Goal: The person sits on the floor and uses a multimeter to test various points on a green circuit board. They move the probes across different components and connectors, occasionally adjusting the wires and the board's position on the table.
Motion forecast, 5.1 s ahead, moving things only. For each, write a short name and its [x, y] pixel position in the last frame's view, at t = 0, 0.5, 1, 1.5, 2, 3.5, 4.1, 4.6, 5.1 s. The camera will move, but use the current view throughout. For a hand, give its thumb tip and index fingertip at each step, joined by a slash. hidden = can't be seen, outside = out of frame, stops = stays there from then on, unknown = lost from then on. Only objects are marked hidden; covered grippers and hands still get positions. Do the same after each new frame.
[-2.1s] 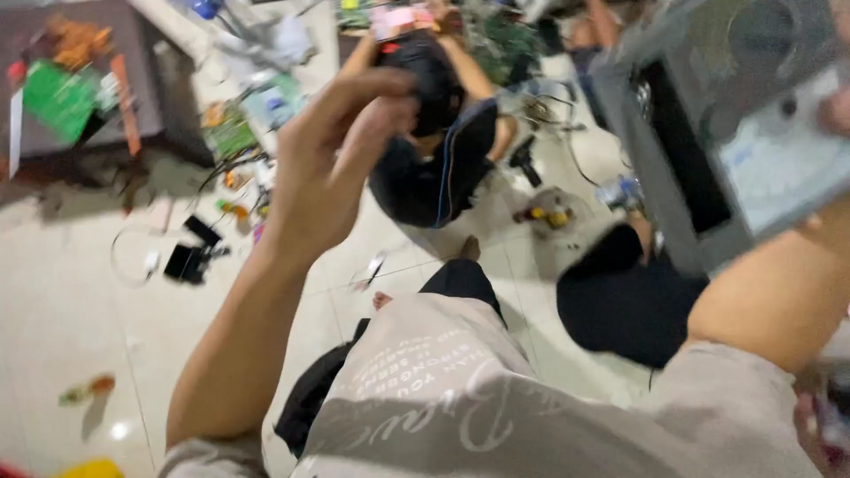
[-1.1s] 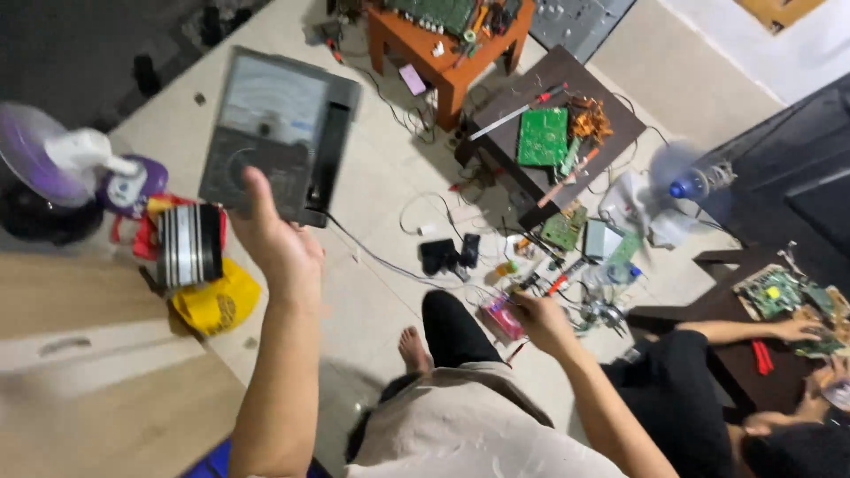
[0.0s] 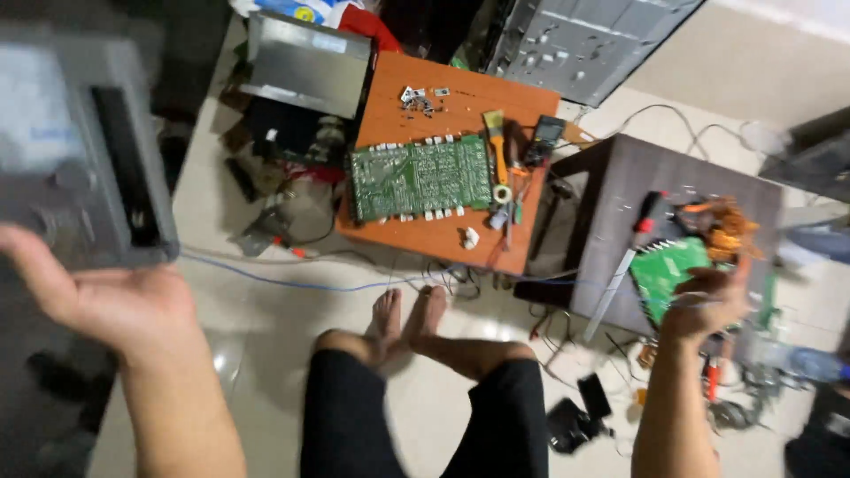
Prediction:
grey analog multimeter: [69, 154] [171, 209] [220, 236] [196, 142] [422, 156] [430, 70] [415, 93] stops
red test probe: hidden hidden [468, 367] [518, 347] [574, 324] [566, 283] [496, 274] [431, 248] [438, 121]
black test probe: hidden hidden hidden hidden hidden hidden hidden [358, 261] [302, 291]
left hand: [14, 231]/[15, 180] [236, 130]/[239, 127] [198, 271]/[203, 235] [174, 179]/[179, 148] [396, 186]/[408, 160] [416, 79]/[395, 68] [423, 209]/[427, 200] [365, 264]/[372, 263] [300, 291]/[316, 279]

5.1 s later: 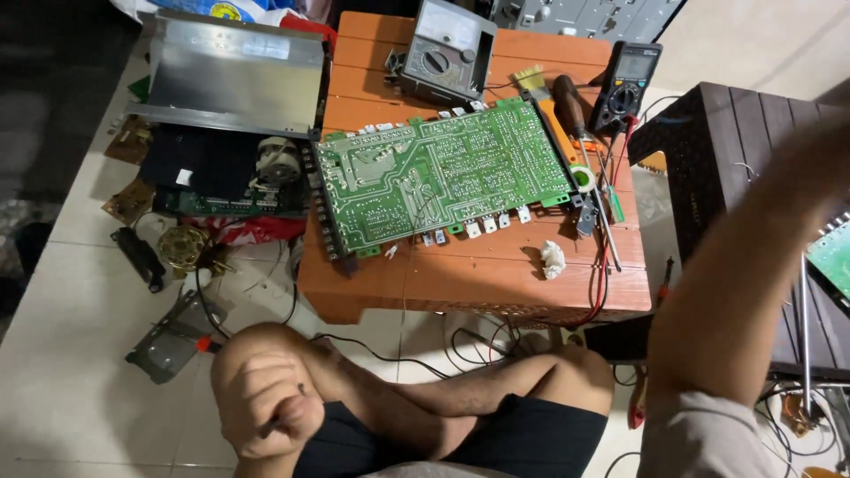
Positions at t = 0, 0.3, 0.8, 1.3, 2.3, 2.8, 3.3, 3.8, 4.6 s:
large green circuit board: [442, 177] [442, 177] [442, 177] [427, 187] [452, 185] stops
red test probe: [501, 69] outside [439, 34] [441, 36] [650, 86] [420, 149] [383, 131] [383, 136] [374, 137]
black test probe: [271, 425] [292, 396] [312, 334] [327, 284] [321, 253] [264, 188] [313, 159] [279, 171] [321, 157]
left hand: [266, 428]/[302, 391] [304, 393]/[310, 354] [343, 284]/[335, 265] [360, 265]/[319, 239] [346, 250]/[323, 214] [278, 173]/[285, 150] [328, 150]/[324, 137] [293, 157]/[290, 147] [334, 150]/[333, 141]

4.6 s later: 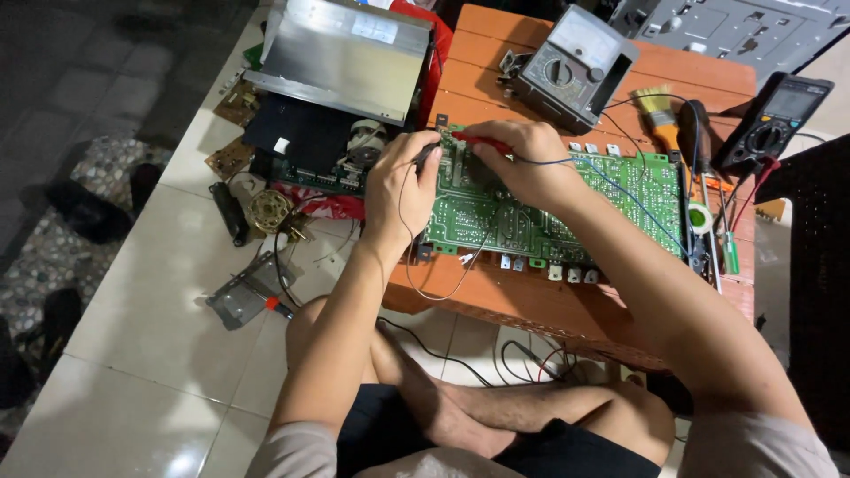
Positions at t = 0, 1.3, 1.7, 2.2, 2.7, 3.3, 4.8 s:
red test probe: [483, 142] [483, 148] [481, 153] [472, 149] [470, 147] [473, 153] [464, 144]
right hand: [476, 146]/[465, 130] [473, 152]/[464, 140] [473, 156]/[465, 144] [471, 155]/[464, 148] [474, 152]/[466, 146] [475, 154]/[466, 149] [469, 149]/[458, 141]

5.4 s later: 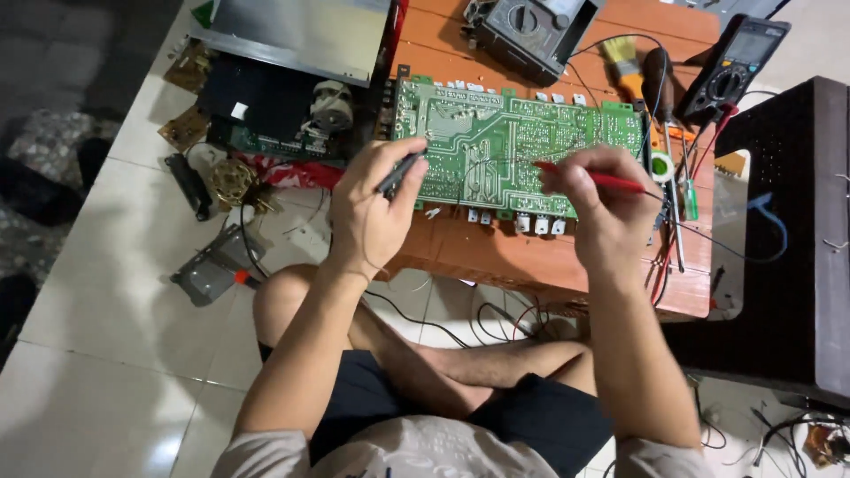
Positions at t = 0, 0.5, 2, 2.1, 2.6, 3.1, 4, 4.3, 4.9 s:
red test probe: [591, 177] [593, 249] [510, 232] [510, 231] [512, 230] [510, 231] [492, 232] [494, 231] [505, 237]
black test probe: [400, 173] [444, 228] [449, 239] [451, 235] [455, 199] [445, 203] [415, 177] stops
left hand: [422, 158]/[425, 142] [470, 212]/[470, 198] [474, 227]/[474, 209] [475, 221]/[475, 204] [477, 196]/[475, 188] [469, 199]/[468, 192] [440, 167]/[433, 157] stops
right hand: [560, 165]/[561, 160] [579, 235]/[582, 228] [494, 225]/[494, 212] [494, 225]/[494, 213] [495, 224]/[495, 211] [494, 225]/[493, 212] [482, 229]/[480, 212] [483, 226]/[485, 206] [492, 223]/[492, 211]

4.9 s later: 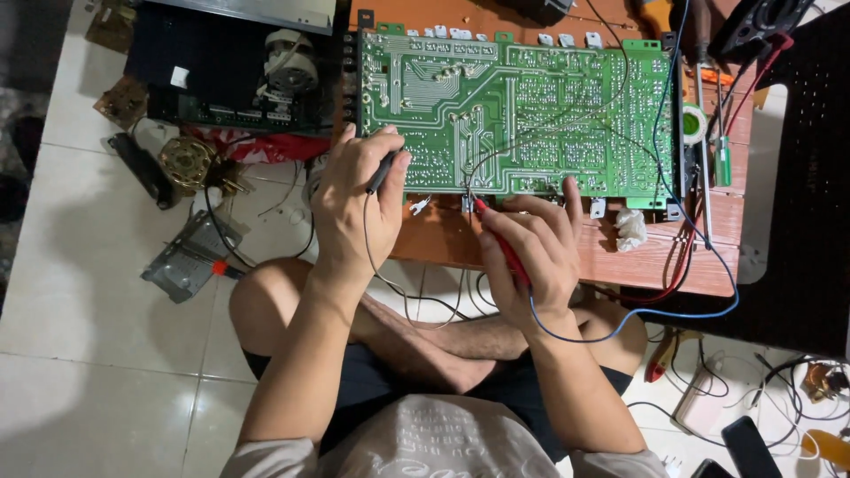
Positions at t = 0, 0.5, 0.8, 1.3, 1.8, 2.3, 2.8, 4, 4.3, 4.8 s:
red test probe: [502, 244] [500, 245] [515, 241] [449, 225] [515, 231] [522, 234] [522, 233] [531, 231] [533, 217] [533, 211]
black test probe: [381, 171] [384, 173] [355, 177] [343, 158] [386, 169] [429, 206] [435, 203] [432, 197] [439, 217] [443, 220]
left hand: [410, 157]/[400, 145] [410, 158]/[402, 142] [387, 162]/[383, 148] [361, 149]/[379, 141] [412, 164]/[416, 137] [460, 199]/[461, 179] [464, 194]/[466, 174] [461, 197]/[465, 179] [468, 211]/[470, 192] [470, 215]/[474, 193]
right hand: [485, 229]/[485, 212] [483, 229]/[481, 216] [496, 226]/[495, 210] [446, 248]/[428, 219] [503, 232]/[503, 206] [511, 219]/[509, 215] [516, 218]/[510, 219] [520, 214]/[511, 208] [515, 208]/[512, 192] [518, 202]/[510, 193]

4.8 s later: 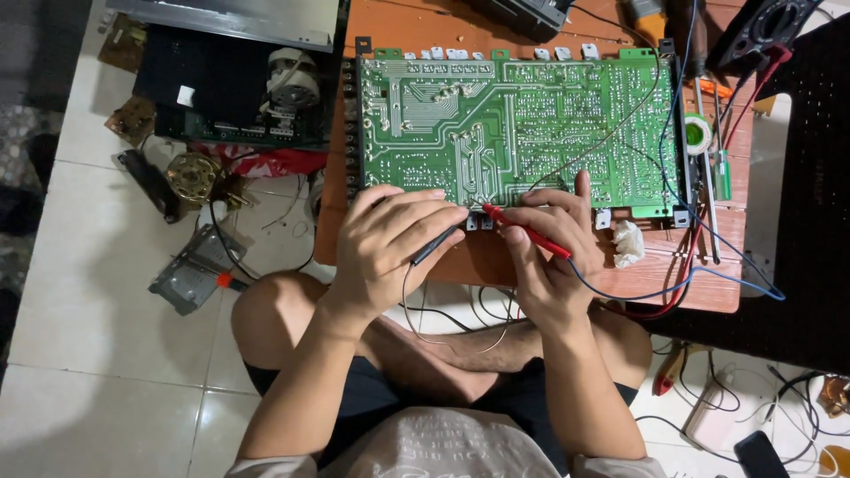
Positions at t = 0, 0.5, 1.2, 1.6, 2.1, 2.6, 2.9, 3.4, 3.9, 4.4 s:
red test probe: [527, 232] [526, 234] [562, 238] [611, 245] [588, 252] stops
black test probe: [437, 242] [435, 241] [430, 241] [440, 252] [502, 242] [502, 240] [502, 239] stops
left hand: [464, 236]/[468, 215] [463, 234]/[467, 213] [462, 233]/[464, 216] [468, 231]/[471, 214] [524, 231]/[529, 210] stops
right hand: [512, 224]/[504, 214] [511, 225]/[505, 215] [545, 229]/[538, 213] [595, 234]/[587, 221] [572, 239]/[566, 228] [570, 239]/[563, 230] stops

